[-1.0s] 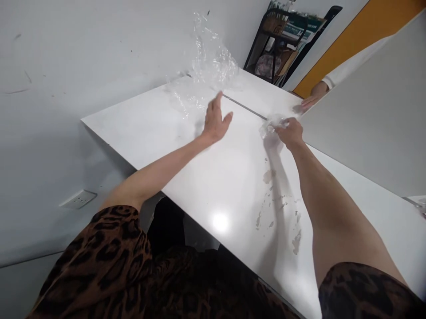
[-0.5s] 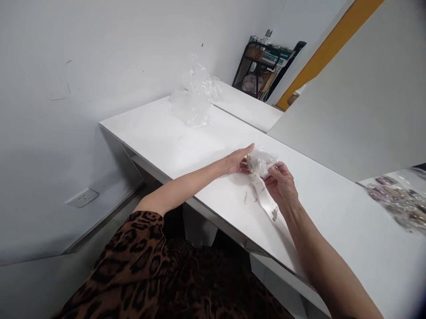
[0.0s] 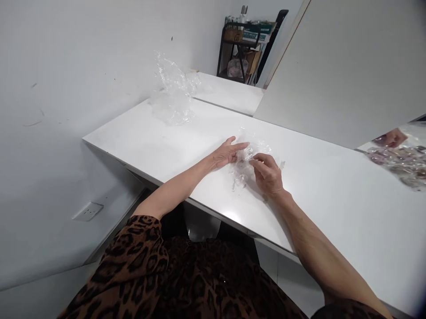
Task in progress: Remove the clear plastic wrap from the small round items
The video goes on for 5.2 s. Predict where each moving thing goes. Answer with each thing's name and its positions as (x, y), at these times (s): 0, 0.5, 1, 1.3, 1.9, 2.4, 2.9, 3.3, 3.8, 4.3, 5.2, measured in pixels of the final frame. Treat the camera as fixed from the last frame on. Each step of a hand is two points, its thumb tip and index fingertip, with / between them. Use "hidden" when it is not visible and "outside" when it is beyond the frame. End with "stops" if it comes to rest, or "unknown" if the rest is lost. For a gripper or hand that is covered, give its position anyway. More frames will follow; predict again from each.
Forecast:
clear plastic wrap: (248, 161) (246, 155) (246, 152) (244, 155) (257, 160) (263, 165) (274, 186) (251, 182) (246, 181) (243, 190) hidden
small dark round packet: hidden hidden hidden hidden (262, 167) (263, 169) (267, 171) (271, 172) (271, 172) (271, 172) (277, 194)
small brown round packet: hidden hidden hidden hidden (254, 151) (255, 150) (252, 152) (250, 154) (247, 156) (247, 156) (266, 164)
right hand: (254, 165)/(248, 165) (261, 157)/(266, 155) (260, 153)/(263, 154) (257, 156)/(263, 165) (299, 143)/(299, 155) (322, 147)/(314, 154) (304, 158)/(287, 148) (280, 147)/(274, 152) (268, 158)/(263, 164) (265, 164)/(263, 164) unknown

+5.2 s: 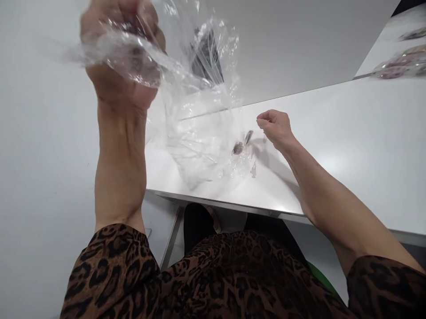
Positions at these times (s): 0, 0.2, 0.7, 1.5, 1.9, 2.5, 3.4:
clear plastic wrap: hidden hidden (186, 96) (185, 128) (186, 138) (184, 141) (184, 144)
small dark round packet: (252, 167) (256, 172) (256, 172) (256, 172) (263, 171) (248, 145) (376, 72)
small brown round packet: (246, 145) (252, 145) (252, 145) (252, 145) (252, 145) (250, 139) (380, 64)

